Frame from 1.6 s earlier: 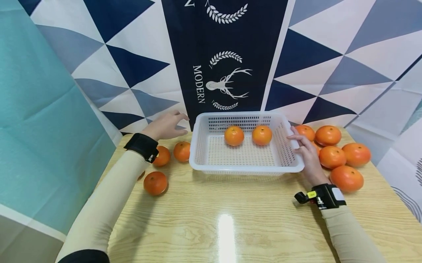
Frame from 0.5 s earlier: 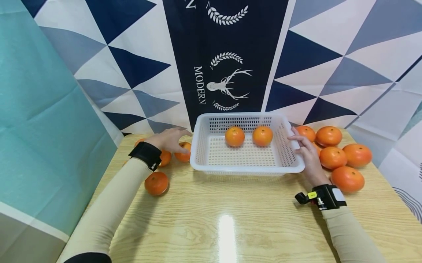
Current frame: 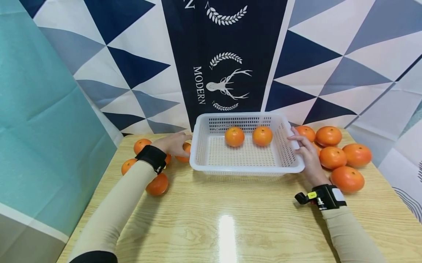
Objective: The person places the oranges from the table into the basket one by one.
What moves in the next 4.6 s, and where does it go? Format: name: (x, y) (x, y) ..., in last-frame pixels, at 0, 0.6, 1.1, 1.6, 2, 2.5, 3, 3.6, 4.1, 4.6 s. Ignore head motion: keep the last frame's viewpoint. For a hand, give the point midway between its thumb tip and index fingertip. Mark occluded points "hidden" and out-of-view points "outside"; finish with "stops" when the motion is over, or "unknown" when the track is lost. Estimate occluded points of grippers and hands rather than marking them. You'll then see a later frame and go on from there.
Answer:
orange: (184, 152) (185, 152) (185, 152) (185, 150) (184, 147) (179, 137) (176, 126) (188, 122) (201, 121) (210, 123)
left hand: (202, 148) (204, 154) (203, 155) (203, 153) (198, 150) (192, 140) (189, 128) (200, 123) (214, 124) (222, 126)

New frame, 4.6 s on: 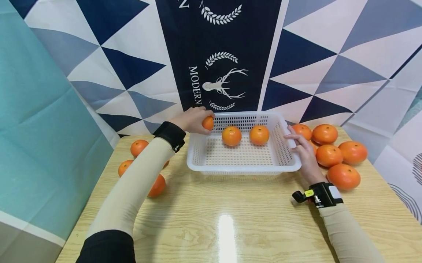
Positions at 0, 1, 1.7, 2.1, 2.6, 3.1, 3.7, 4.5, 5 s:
orange: (207, 123) (213, 121) (215, 125) (216, 129) (216, 136) (216, 137) (216, 138) (213, 137) (213, 137)
left hand: (219, 126) (225, 122) (226, 127) (228, 130) (228, 135) (228, 137) (229, 140) (229, 139) (228, 127)

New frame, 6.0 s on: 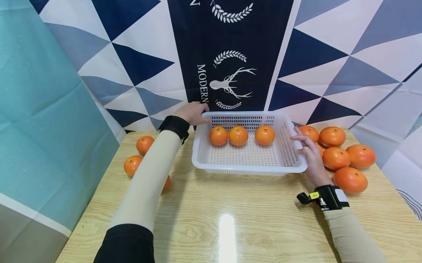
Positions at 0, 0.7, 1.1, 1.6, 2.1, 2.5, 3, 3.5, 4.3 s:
left hand: (216, 117) (189, 120) (177, 125) (163, 127) (159, 132) (161, 137) (161, 143) stops

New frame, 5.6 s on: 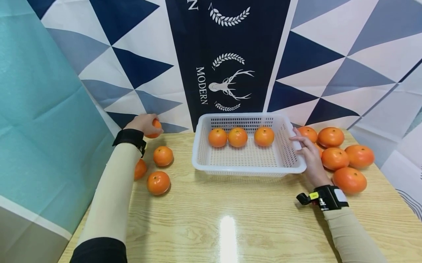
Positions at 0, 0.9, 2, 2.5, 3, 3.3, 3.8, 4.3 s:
orange: (154, 129) (188, 121) (221, 128) (234, 127) (244, 126) (251, 127) (254, 132) (255, 139)
left hand: (167, 127) (201, 123) (233, 131) (247, 131) (257, 130) (265, 130) (266, 136) (267, 143)

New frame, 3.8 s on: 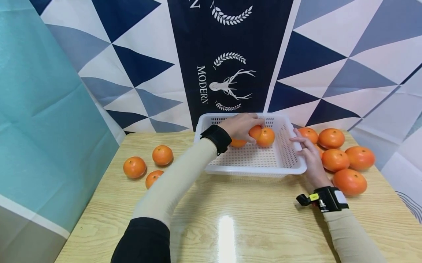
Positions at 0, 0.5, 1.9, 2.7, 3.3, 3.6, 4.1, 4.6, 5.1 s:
orange: (255, 132) (256, 139) (254, 147) stops
left hand: (267, 136) (268, 144) (266, 151) (266, 151) (266, 150) (268, 147) (269, 135) (257, 132) (238, 127)

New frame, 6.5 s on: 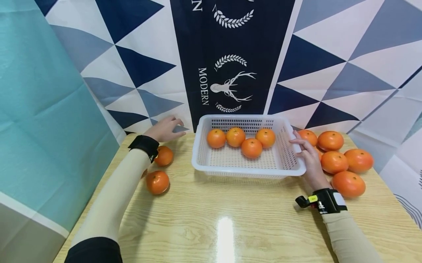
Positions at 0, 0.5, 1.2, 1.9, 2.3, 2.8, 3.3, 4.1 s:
orange: (164, 156) (164, 156) (164, 156) (164, 156) (163, 155) (164, 155) (163, 154) (159, 142)
left hand: (191, 130) (185, 131) (176, 141) (173, 148) (174, 152) (173, 153) (173, 153) (168, 140)

